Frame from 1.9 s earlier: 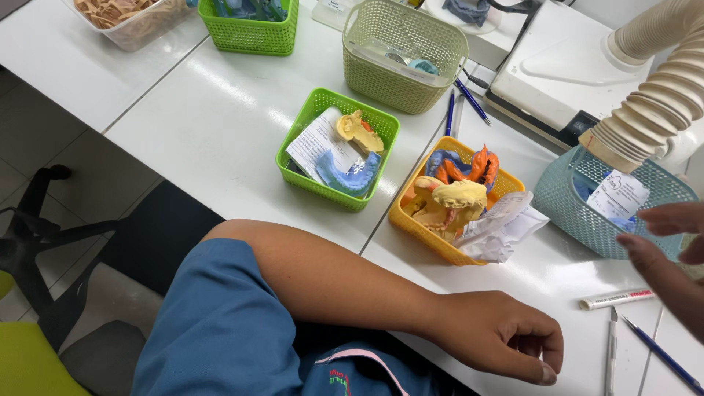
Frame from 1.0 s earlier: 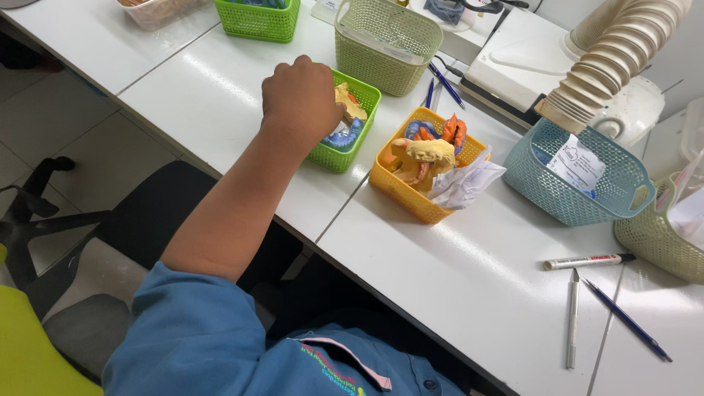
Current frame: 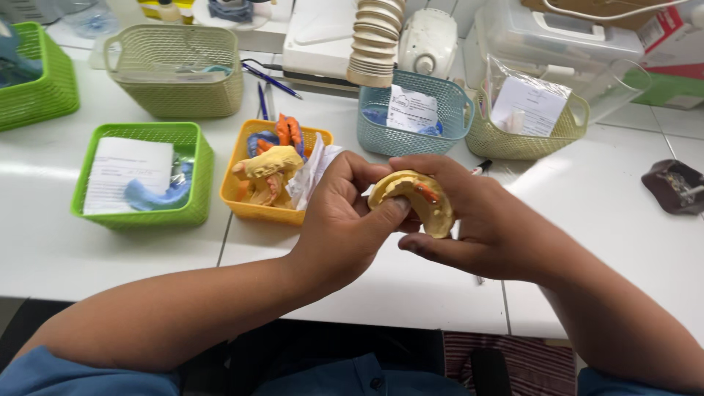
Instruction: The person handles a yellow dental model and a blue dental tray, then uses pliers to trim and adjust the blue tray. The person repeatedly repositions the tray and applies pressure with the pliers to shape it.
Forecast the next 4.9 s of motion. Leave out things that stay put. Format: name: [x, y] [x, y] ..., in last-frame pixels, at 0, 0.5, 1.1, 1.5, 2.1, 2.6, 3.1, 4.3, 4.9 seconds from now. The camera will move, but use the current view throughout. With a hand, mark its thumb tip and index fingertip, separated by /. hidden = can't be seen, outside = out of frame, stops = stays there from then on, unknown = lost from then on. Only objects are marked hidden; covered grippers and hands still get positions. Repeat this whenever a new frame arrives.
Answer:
yellow dental model with metal pins: [416, 198] [414, 237] [416, 243] [418, 242] [421, 244] [421, 244] [422, 244] [420, 244] [420, 233]
left hand: [400, 199]/[388, 178] [395, 249]/[388, 225] [392, 256]/[391, 230] [393, 255]/[393, 225] [397, 263]/[399, 226] [398, 264]/[399, 225] [399, 259]/[400, 222] [397, 255]/[401, 223] [402, 245]/[400, 219]
right hand: [409, 249]/[396, 173] [419, 258]/[407, 218] [420, 261]/[408, 223] [422, 259]/[412, 221] [426, 260]/[420, 221] [426, 260]/[422, 221] [429, 263]/[424, 220] [426, 263]/[424, 223] [428, 250]/[411, 217]

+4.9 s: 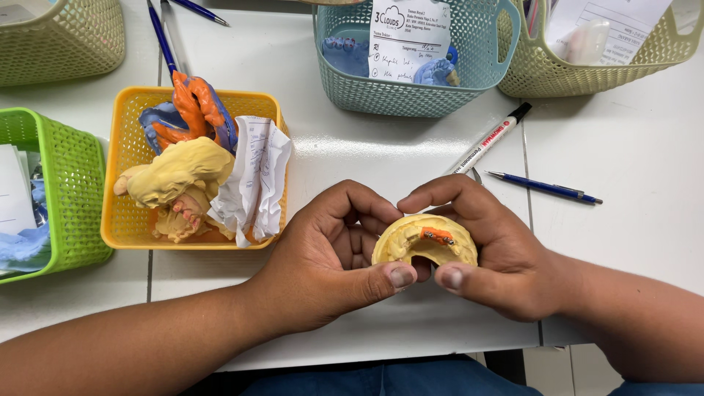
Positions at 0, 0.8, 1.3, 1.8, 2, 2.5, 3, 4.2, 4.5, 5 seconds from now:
yellow dental model with metal pins: [426, 239] [423, 237] [424, 238] [420, 225] [422, 243] [402, 252] [395, 270] [398, 261] [399, 264] [403, 259]
left hand: [402, 272]/[396, 219] [396, 260]/[405, 211] [387, 234]/[400, 203] [409, 304]/[385, 176] [413, 322]/[404, 177] [362, 296]/[420, 200] [354, 290]/[413, 234] [363, 283]/[379, 232] [358, 285]/[377, 254] [369, 275]/[379, 230]
right hand: [440, 270]/[412, 211] [457, 226]/[404, 205] [456, 228]/[406, 191] [440, 275]/[444, 199] [434, 308]/[442, 206] [425, 292]/[446, 221] [416, 293]/[423, 229] [425, 287]/[444, 225] [426, 282]/[442, 231] [424, 279]/[447, 246]

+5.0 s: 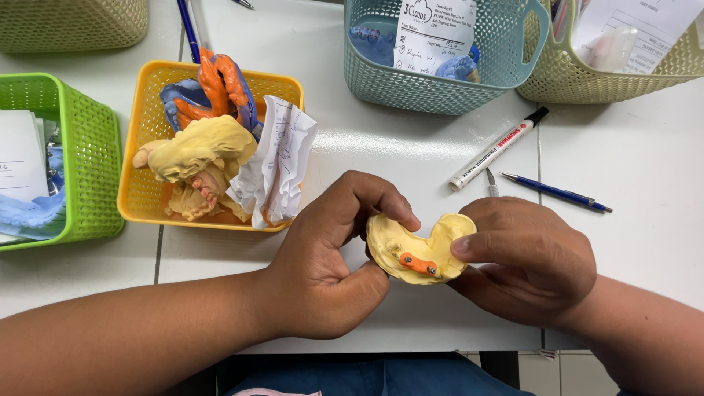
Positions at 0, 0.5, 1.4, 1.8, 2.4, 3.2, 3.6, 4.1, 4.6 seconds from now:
yellow dental model with metal pins: [419, 251] [429, 243] [434, 232] [432, 223] [430, 215] [406, 219] [404, 231] stops
left hand: [383, 265]/[397, 220] [387, 276]/[408, 211] [394, 265]/[423, 200] [385, 247]/[425, 191] [394, 248]/[412, 160] [399, 245]/[414, 173] [407, 258]/[420, 183] [416, 266]/[426, 189] [412, 266]/[422, 195]
right hand: [437, 273]/[466, 240] [430, 268]/[475, 239] [440, 255]/[479, 227] [442, 253]/[474, 226] [450, 256]/[478, 211] [443, 263]/[451, 219] [458, 249]/[455, 244] [450, 259]/[451, 249] [450, 256]/[453, 249]

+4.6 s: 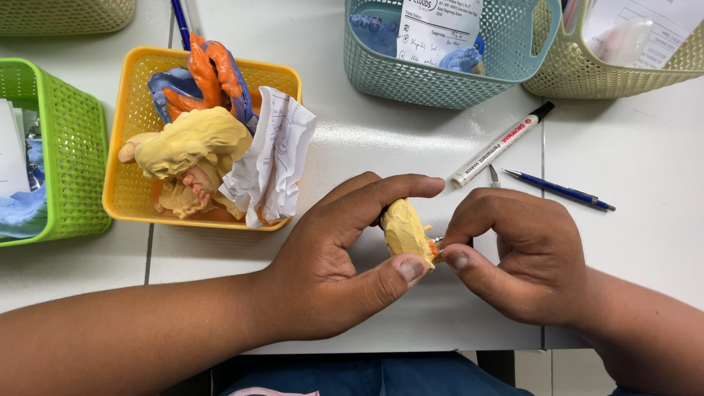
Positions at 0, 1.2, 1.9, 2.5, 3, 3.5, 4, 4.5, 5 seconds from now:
yellow dental model with metal pins: [406, 232] [406, 232] [406, 234] [419, 220] [440, 191] [448, 185] [443, 195] [445, 197] [437, 322]
left hand: [416, 268]/[427, 192] [419, 267]/[432, 190] [413, 271]/[430, 192] [412, 274]/[425, 199] [417, 270]/[432, 191] [421, 275]/[433, 195] [429, 274]/[439, 198] [426, 284]/[439, 207] [420, 378]/[429, 311]
right hand: [453, 255]/[457, 248] [461, 257]/[459, 243] [448, 257]/[456, 245] [463, 236]/[463, 230] [476, 193]/[475, 184] [469, 192]/[464, 189] [475, 188]/[478, 175] [464, 181]/[471, 183] [517, 179]/[485, 155]

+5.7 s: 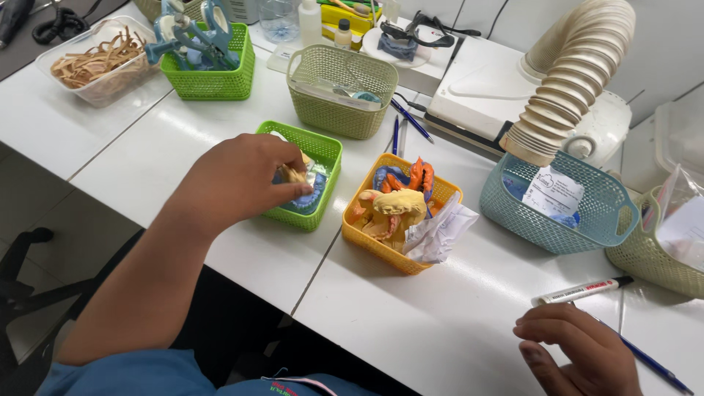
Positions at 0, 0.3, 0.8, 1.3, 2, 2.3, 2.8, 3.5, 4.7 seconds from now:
olive plastic basket with handles: [341, 91] [357, 92] [376, 64] [463, 166] [539, 330] [543, 326] stops
metal tray with teal and pink dental impression: [364, 98] [364, 98] [400, 93] [477, 209] [514, 354] [515, 361] [511, 365] [556, 303] [544, 324]
light blue dental cast: hidden hidden [343, 65] [420, 152] [504, 283] [515, 295] [524, 307] stops
left hand: [302, 195]/[294, 172] [339, 117]/[351, 88] [351, 108]/[355, 115] [409, 213]/[399, 218] [475, 344]/[463, 336] [488, 336]/[497, 328] [486, 340]/[487, 323] [516, 340]/[535, 279] [497, 320]/[513, 286]
right hand: [523, 349]/[526, 338] [509, 346]/[514, 334] [509, 348]/[518, 341] [537, 339]/[549, 312] [618, 366]/[625, 353] [548, 344]/[552, 322] [533, 331]/[536, 330] [628, 273]/[636, 264] [612, 313]/[624, 306]

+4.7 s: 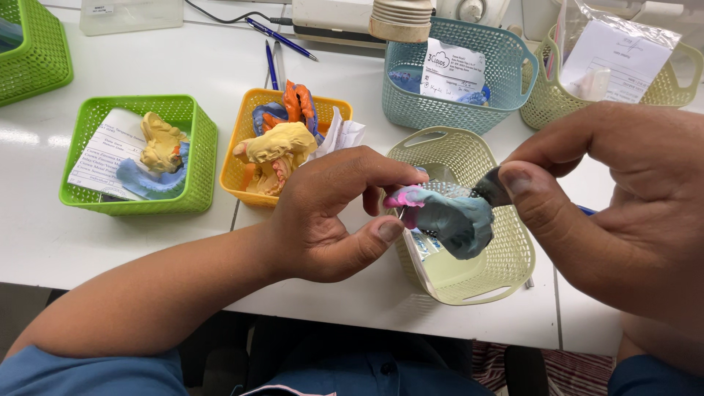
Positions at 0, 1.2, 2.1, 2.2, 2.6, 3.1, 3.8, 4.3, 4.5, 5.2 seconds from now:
metal tray with teal and pink dental impression: [445, 215] [434, 205] [349, 137] [344, 139] [352, 151] [378, 159] [377, 145] [385, 154] [393, 151] [403, 160]
light blue dental cast: [425, 204] [425, 204] [425, 204] [425, 204] [413, 212] [439, 200] [507, 167] [590, 100] [563, 81] [550, 91]
left hand: [396, 229]/[409, 185] [412, 230]/[414, 156] [350, 171]/[349, 130] [344, 172]/[344, 131] [336, 164]/[321, 155] [367, 179]/[346, 159] [352, 145]/[354, 135] [380, 187]/[378, 127] [375, 175]/[397, 123] [359, 154]/[404, 140]
right hand: [511, 175]/[523, 163] [461, 194]/[467, 189] [441, 217]/[428, 178] [447, 224]/[424, 190] [442, 228]/[417, 201] [445, 207]/[397, 196] [497, 225]/[490, 151] [700, 91]/[550, 96] [659, 30]/[521, 72] [657, 75]/[517, 81]

